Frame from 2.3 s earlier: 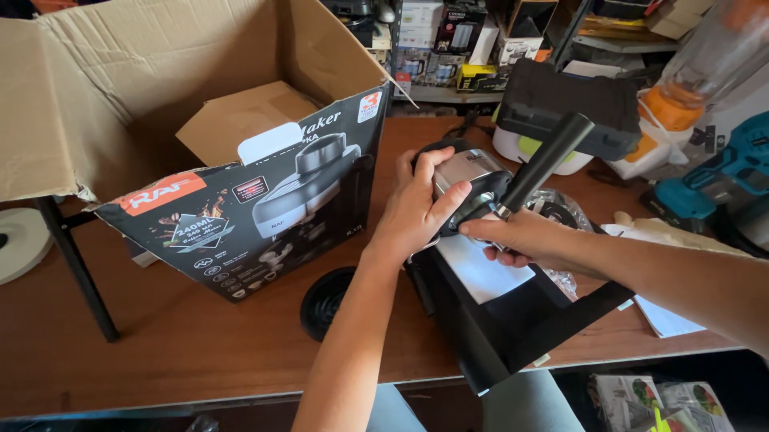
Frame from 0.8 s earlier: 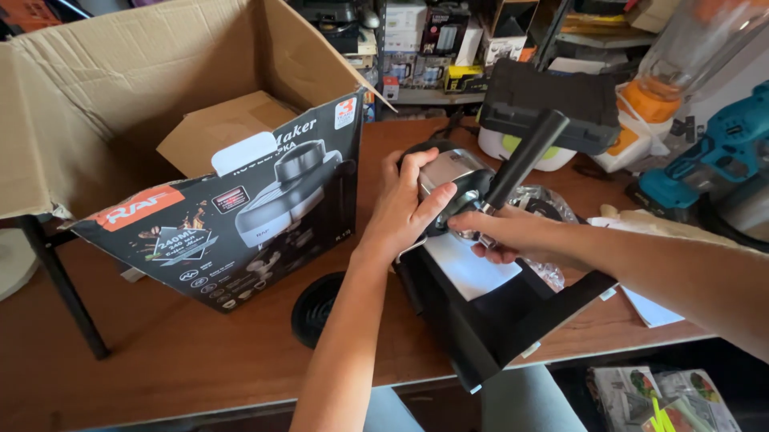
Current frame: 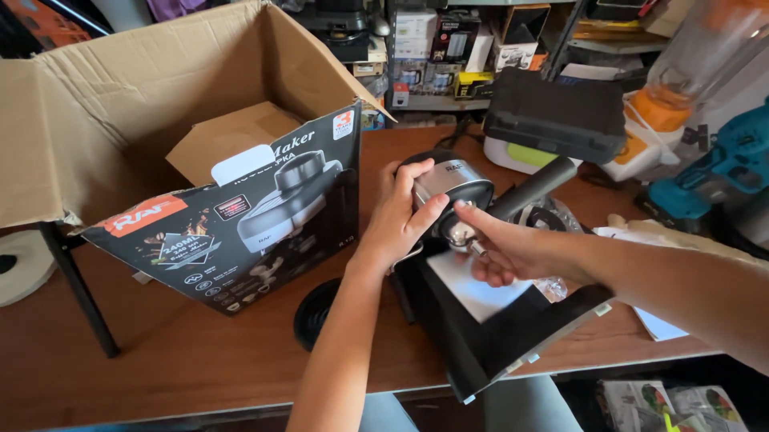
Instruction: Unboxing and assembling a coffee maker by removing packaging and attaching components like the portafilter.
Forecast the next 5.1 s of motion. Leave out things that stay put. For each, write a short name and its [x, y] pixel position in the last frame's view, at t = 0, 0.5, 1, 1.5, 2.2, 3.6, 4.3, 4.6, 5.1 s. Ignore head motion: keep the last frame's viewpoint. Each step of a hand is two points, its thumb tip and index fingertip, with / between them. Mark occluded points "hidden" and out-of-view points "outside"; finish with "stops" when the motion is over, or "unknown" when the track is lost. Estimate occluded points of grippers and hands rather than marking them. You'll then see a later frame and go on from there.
steel portafilter with black handle: [502, 209] [497, 217] [500, 209] [507, 209] [503, 214] [506, 211] [482, 214] stops
left hand: [445, 198]/[430, 163] [441, 202]/[425, 165] [448, 221]/[423, 163] [444, 217]/[423, 168] [445, 209]/[427, 164] [469, 262]/[419, 169] [460, 258]/[406, 166] stops
right hand: [460, 203]/[460, 264] [456, 230]/[471, 275] [464, 274]/[484, 282] [466, 255]/[459, 229] [464, 256]/[464, 216] [481, 256]/[478, 217] [491, 223]/[493, 191] [491, 223]/[491, 177] [491, 223]/[493, 178]

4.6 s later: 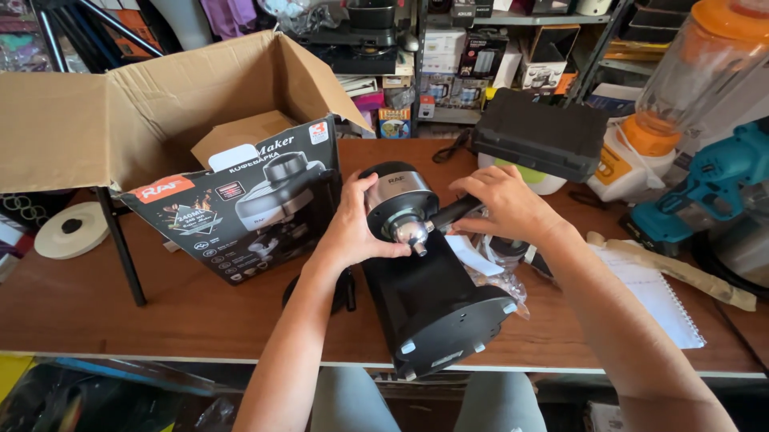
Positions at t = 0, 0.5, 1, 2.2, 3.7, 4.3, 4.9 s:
black and silver coffee maker: [421, 274] [421, 273] [422, 275] [424, 277] hidden [444, 298] [431, 298]
steel portafilter with black handle: [442, 218] [443, 218] [447, 218] [452, 216] hidden [475, 221] [459, 224]
right hand: [452, 229]/[456, 189] [450, 228]/[455, 189] [452, 228]/[454, 194] [487, 236]/[506, 207] unknown

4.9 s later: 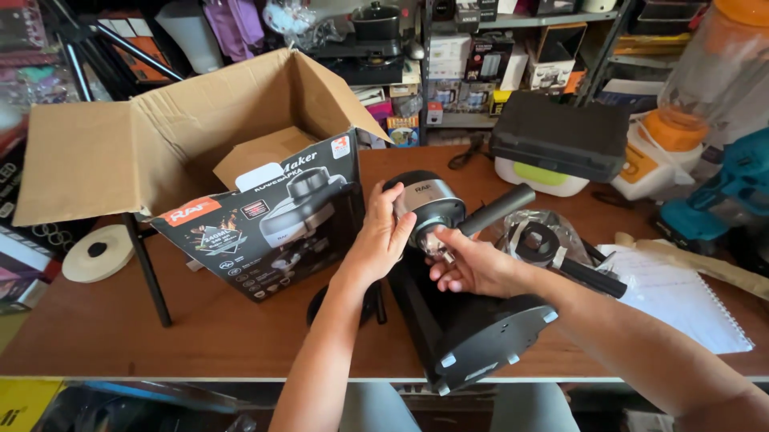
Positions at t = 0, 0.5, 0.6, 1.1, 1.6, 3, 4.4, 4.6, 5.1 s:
black and silver coffee maker: [453, 292] [448, 291] [449, 289] [445, 289] [444, 291] [437, 279] [441, 238] [441, 239] [447, 227]
steel portafilter with black handle: [475, 223] [468, 213] [469, 213] [466, 210] [470, 224] [468, 226] [499, 230] [497, 230] [530, 268]
left hand: [413, 214]/[401, 183] [410, 214]/[397, 182] [411, 214]/[399, 183] [407, 217]/[393, 184] [408, 217]/[394, 184] [399, 249]/[385, 180] [410, 247]/[433, 157] [407, 247]/[431, 163] [421, 254]/[476, 203]
right hand: [432, 229]/[432, 260] [423, 232]/[432, 259] [426, 226]/[433, 259] [416, 240]/[435, 268] [437, 221]/[424, 269] [487, 369]/[514, 318] [490, 304]/[489, 277] [489, 304]/[487, 275] [477, 303]/[453, 286]

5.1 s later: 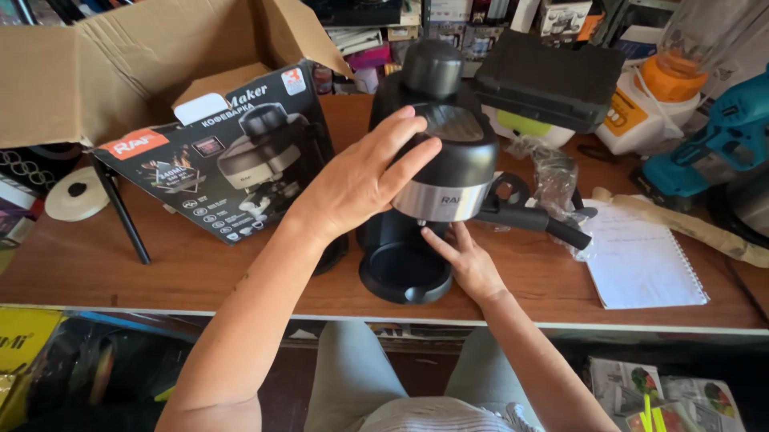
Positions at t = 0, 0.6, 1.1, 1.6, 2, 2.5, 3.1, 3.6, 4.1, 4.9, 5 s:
black and silver coffee maker: [427, 174] [406, 170] [401, 180] [409, 194] stops
steel portafilter with black handle: [502, 216] [437, 264] [444, 271] [462, 278] [457, 293] [457, 317] [441, 346] [442, 357] [441, 367] [449, 375] [449, 373]
left hand: [386, 196]/[433, 139] [376, 187]/[382, 159] [380, 220]/[403, 224] [371, 272]/[343, 246] [429, 308]/[406, 266] [422, 328]/[404, 288] [416, 327]/[422, 299] [419, 330]/[415, 295] [424, 345]/[413, 299] [430, 359]/[425, 308] [432, 359]/[424, 308]
right hand: [450, 251]/[426, 233] [457, 229]/[457, 214] [442, 293]/[430, 266] [478, 300]/[466, 270] [481, 313]/[461, 286] [481, 329]/[464, 315] [461, 326]/[451, 327] [449, 340]/[449, 343] [455, 354]/[442, 355] [457, 360]/[454, 353] [458, 360]/[452, 351]

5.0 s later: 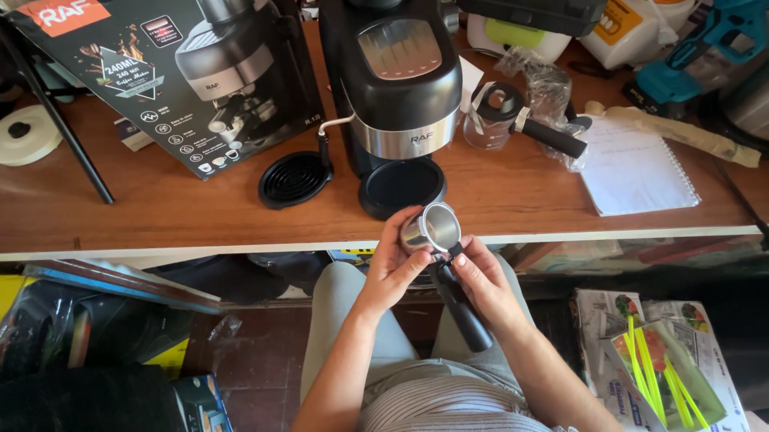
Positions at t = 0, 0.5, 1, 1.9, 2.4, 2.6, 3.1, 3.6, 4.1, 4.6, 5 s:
steel portafilter with black handle: [445, 271] [451, 275] [444, 267] [431, 266] [451, 284] [454, 293] [455, 293] [455, 293] [427, 253] [443, 251] [468, 227]
left hand: [427, 255]/[416, 208] [435, 259]/[421, 208] [429, 246]/[414, 206] [399, 239]/[401, 211] [438, 279]/[423, 223] [429, 288]/[421, 228] [433, 282]/[430, 228] [433, 280]/[429, 229] [406, 245]/[392, 217] [400, 249]/[373, 207] [381, 150]/[392, 124]
right hand: [454, 255]/[447, 250] [462, 263]/[433, 269] [473, 240]/[423, 258] [465, 272]/[417, 255] [469, 254]/[426, 289] [463, 276]/[430, 280] [458, 281]/[441, 286] [459, 275]/[439, 286] [436, 299]/[445, 236] [461, 284]/[470, 241] [487, 261]/[498, 226]

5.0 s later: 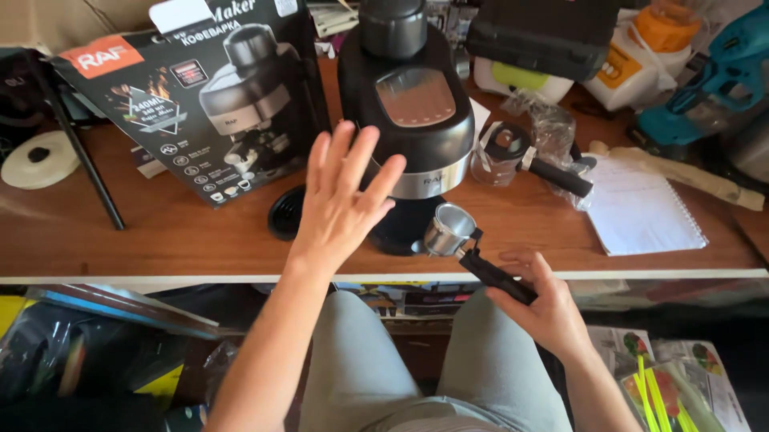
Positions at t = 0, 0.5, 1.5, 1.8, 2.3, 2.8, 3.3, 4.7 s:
black and silver coffee maker: [405, 126] [405, 116] [425, 155] [417, 157] [406, 157] [401, 154] [395, 148] [396, 148]
steel portafilter with black handle: [473, 258] [479, 261] [594, 198] [553, 154] [472, 130] [424, 139] [421, 125] [413, 96]
left hand: [390, 182]/[403, 160] [390, 128]/[438, 137] [394, 110]/[399, 27] [393, 97]/[386, 34] [375, 83]/[372, 43] [350, 74]/[350, 39] [355, 87]/[350, 45] [374, 145]/[339, 49]
right hand: [492, 292]/[504, 258] [496, 295]/[511, 269] [621, 246]/[623, 223] [584, 190]/[586, 169] [504, 151]/[501, 131] [454, 139]/[446, 130] [453, 109]/[447, 109] [456, 66]/[454, 56]

